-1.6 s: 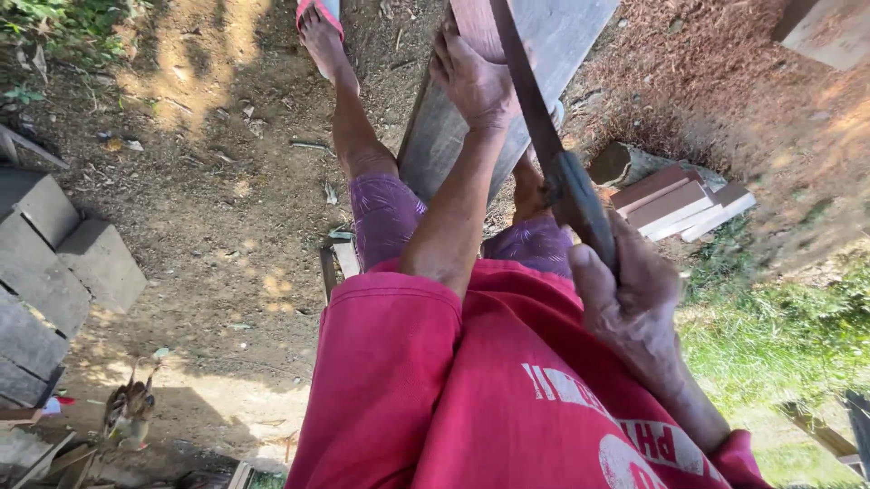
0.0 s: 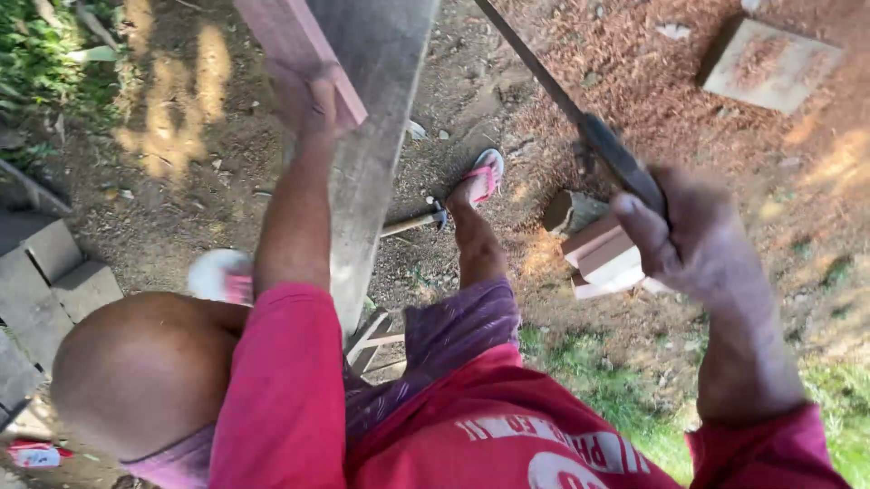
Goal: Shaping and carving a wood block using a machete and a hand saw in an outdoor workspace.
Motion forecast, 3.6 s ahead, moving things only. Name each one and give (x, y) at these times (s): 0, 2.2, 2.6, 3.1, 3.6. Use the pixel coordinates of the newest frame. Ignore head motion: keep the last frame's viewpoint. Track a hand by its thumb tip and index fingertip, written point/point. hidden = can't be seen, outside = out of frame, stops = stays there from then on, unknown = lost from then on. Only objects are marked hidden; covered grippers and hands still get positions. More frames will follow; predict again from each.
hand saw: (571, 109) outside (330, 82) (277, 247) (241, 235)
reddish wood block: (299, 48) (358, 154) (355, 158) (349, 161) (350, 152)
left hand: (341, 57)/(278, 50) (333, 151)/(342, 195) (341, 175)/(333, 186) (347, 172)/(304, 170) (343, 171)/(306, 171)
right hand: (626, 196)/(639, 197) outside (460, 147)/(449, 115) (303, 286)/(314, 245) (271, 280)/(300, 254)

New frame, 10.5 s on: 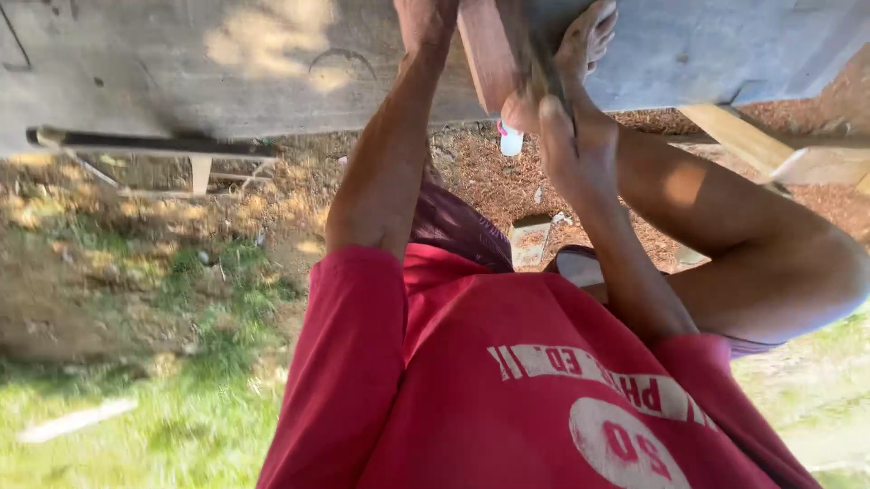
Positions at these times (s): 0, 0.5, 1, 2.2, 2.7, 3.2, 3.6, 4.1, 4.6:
hand saw: (530, 54) (528, 38) (519, 44) (519, 62) (515, 41) (514, 52) (516, 45) (804, 57) (826, 50)
reddish wood block: (487, 52) (486, 57) (485, 62) (479, 50) (482, 54) (481, 50) (480, 46) (488, 43) (498, 38)
right hand: (551, 128)/(547, 132) (545, 91)/(539, 111) (532, 88)/(524, 114) (542, 129)/(539, 128) (541, 105)/(536, 81) (528, 103)/(527, 124) (535, 105)/(533, 118) (834, 201)/(776, 210) (854, 145)/(803, 166)

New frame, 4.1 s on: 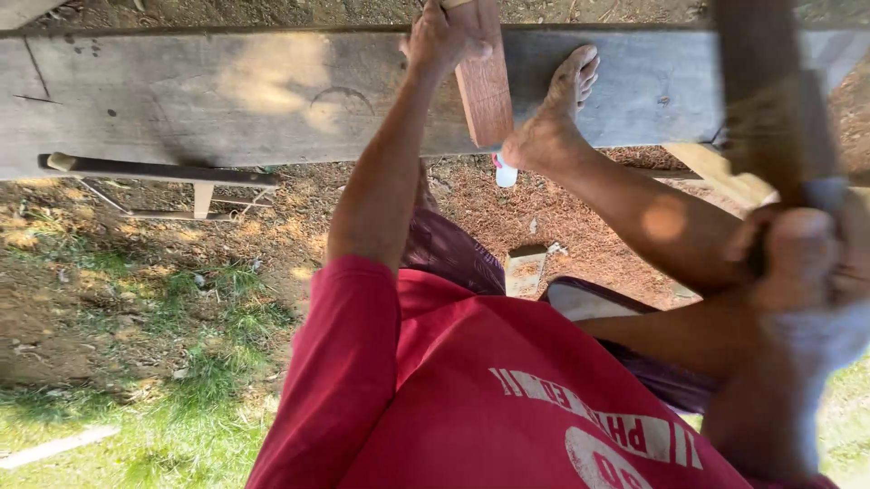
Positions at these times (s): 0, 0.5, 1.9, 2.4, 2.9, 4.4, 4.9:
hand saw: (768, 95) (791, 88) (543, 148) (525, 109) (512, 29) (510, 50) (745, 82)
reddish wood block: (483, 75) (489, 71) (489, 99) (486, 104) (488, 82) (490, 93) (509, 87)
left hand: (485, 38)/outside (493, 117)/(466, 34) (476, 75)/(447, 33) (478, 77)/(449, 32) (484, 64)/(450, 23) (477, 74)/(446, 27) (499, 47)/(483, 37)
right hand: (802, 228)/(752, 236) (821, 176)/(777, 195) (596, 260)/(593, 255) (569, 196)/(571, 183) (549, 94)/(551, 119) (530, 86)/(529, 100) (776, 204)/(725, 228)

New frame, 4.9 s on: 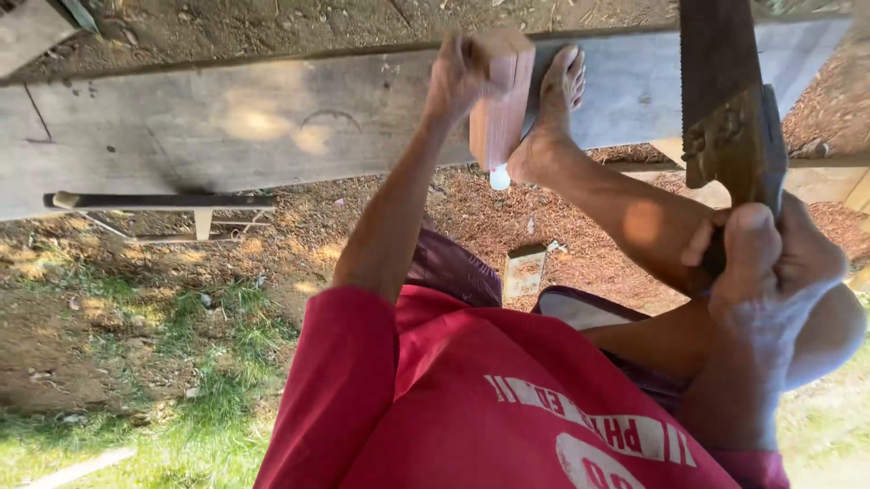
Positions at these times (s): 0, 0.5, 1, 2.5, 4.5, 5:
hand saw: (725, 95) (703, 95) (658, 118) (681, 122) (553, 183) (534, 133)
reddish wood block: (500, 98) (476, 118) (474, 117) (480, 89) hidden hidden
left hand: (488, 60)/(472, 50) (475, 151)/(447, 100) (494, 101)/(433, 78) (511, 80)/(434, 59) unknown
right hand: (760, 214)/(715, 235) (765, 199)/(714, 208) (703, 206)/(672, 209) (731, 200)/(683, 207) (609, 286)/(591, 284) (566, 204)/(558, 211)

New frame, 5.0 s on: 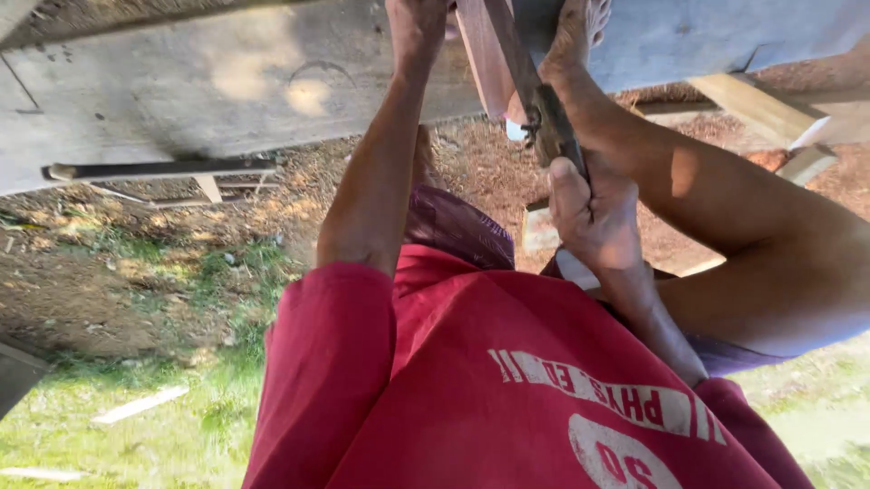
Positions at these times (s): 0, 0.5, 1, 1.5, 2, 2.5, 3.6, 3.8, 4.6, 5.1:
hand saw: (527, 84) (511, 53) (527, 81) (528, 115) (533, 130) (533, 140) (525, 98) (525, 20) (525, 132) (523, 127)
right hand: (560, 166)/(555, 172) (536, 126)/(527, 146) (552, 176)/(551, 172) (562, 225)/(558, 232) (572, 239)/(571, 226) (571, 254)/(567, 228) (560, 198)/(557, 188) (535, 91)/(529, 103) (555, 232)/(553, 225) (550, 230)/(550, 222)

